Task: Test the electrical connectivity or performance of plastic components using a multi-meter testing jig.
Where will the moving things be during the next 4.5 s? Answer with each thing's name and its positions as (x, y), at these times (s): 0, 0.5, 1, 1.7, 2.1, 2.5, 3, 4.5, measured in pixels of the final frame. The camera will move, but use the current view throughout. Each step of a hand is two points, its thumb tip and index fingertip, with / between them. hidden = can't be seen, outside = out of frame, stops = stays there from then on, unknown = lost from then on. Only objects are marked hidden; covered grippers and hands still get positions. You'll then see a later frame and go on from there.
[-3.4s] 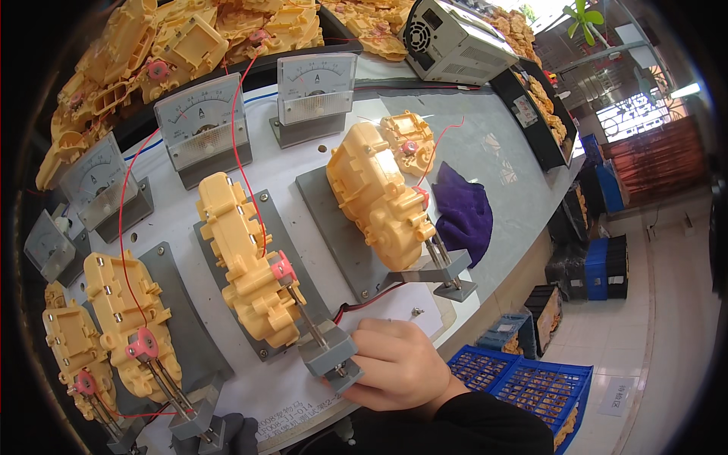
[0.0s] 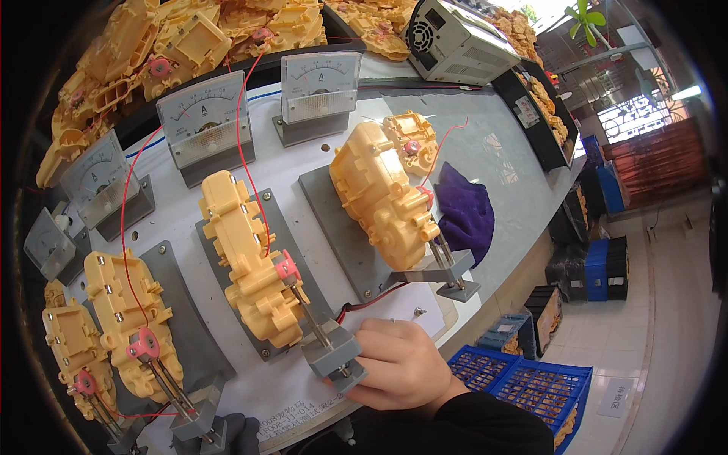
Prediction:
left hand: (244, 414)/(230, 415) (223, 409)/(210, 411) (243, 415)/(230, 415) (258, 409)/(245, 415) (190, 428)/(178, 432) (174, 422)/(171, 432) (158, 428)/(167, 447) (165, 421)/(167, 431)

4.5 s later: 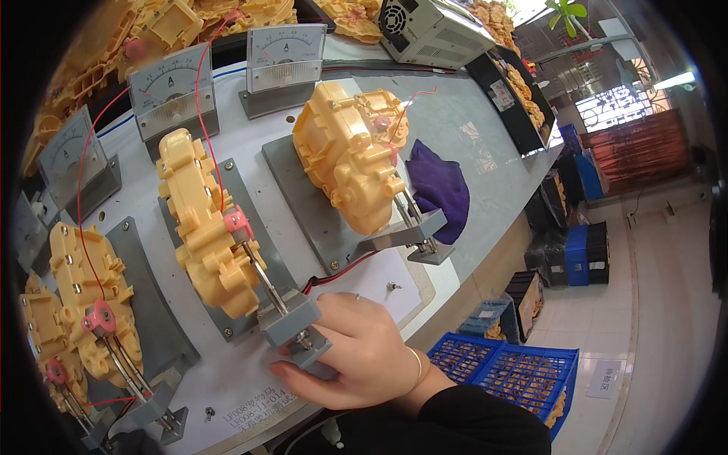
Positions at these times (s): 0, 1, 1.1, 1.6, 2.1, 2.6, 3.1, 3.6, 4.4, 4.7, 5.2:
left hand: (141, 420)/(144, 431) (210, 423)/(200, 417) (226, 417)/(217, 414) (235, 418)/(229, 417) (237, 417)/(213, 406) (238, 418)/(212, 408) (237, 415)/(216, 408) (231, 418)/(218, 409) (238, 426)/(226, 424) (239, 428)/(228, 424) (243, 429)/(228, 424)
right hand: (285, 361)/(290, 346) (300, 367)/(298, 353) (308, 360)/(310, 349) (313, 358)/(312, 345) unknown

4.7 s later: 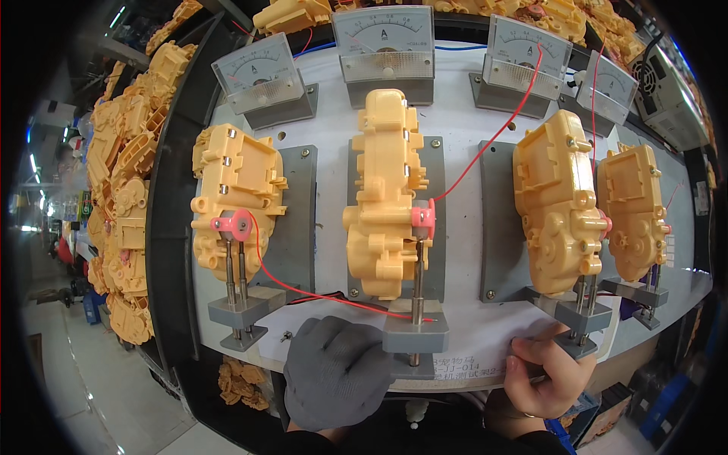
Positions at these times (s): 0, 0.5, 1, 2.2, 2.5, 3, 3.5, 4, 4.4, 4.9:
left hand: (382, 367)/(382, 360) (385, 370)/(382, 360) (379, 367)/(383, 354) (374, 366)/(382, 348) (377, 365)/(384, 345) (382, 362)/(388, 342) (385, 363)/(395, 354) (398, 359)/(399, 361) (396, 358)/(403, 349) (401, 354)/(402, 343)
right hand: (511, 360)/(519, 349) (515, 357)/(521, 347) (559, 349)/(565, 346) (595, 330)/(598, 327) (596, 327)/(601, 324) (600, 327)/(600, 327) (576, 395)/(594, 383) (536, 357)/(545, 343) (533, 353)/(541, 340) (535, 352)/(543, 336)

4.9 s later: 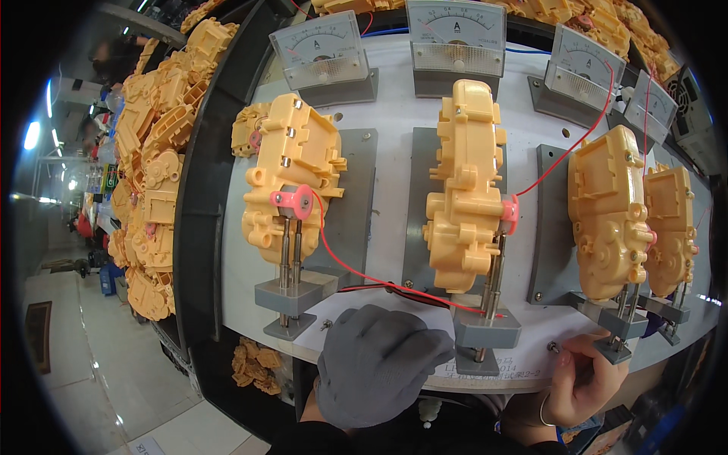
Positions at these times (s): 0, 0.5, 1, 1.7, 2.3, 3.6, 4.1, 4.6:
left hand: (437, 351)/(442, 339) (427, 352)/(446, 338) (417, 358)/(433, 346) (338, 329)/(330, 330) (332, 336)/(326, 314) (322, 322)/(321, 313) (464, 341)/(447, 225) unknown
right hand: (562, 359)/(571, 344) (563, 359)/(571, 344) (566, 351)/(574, 342) (564, 351)/(575, 344) (566, 352)/(576, 343) (566, 348)/(574, 337) (437, 361)/(476, 320) (432, 379)/(457, 338)

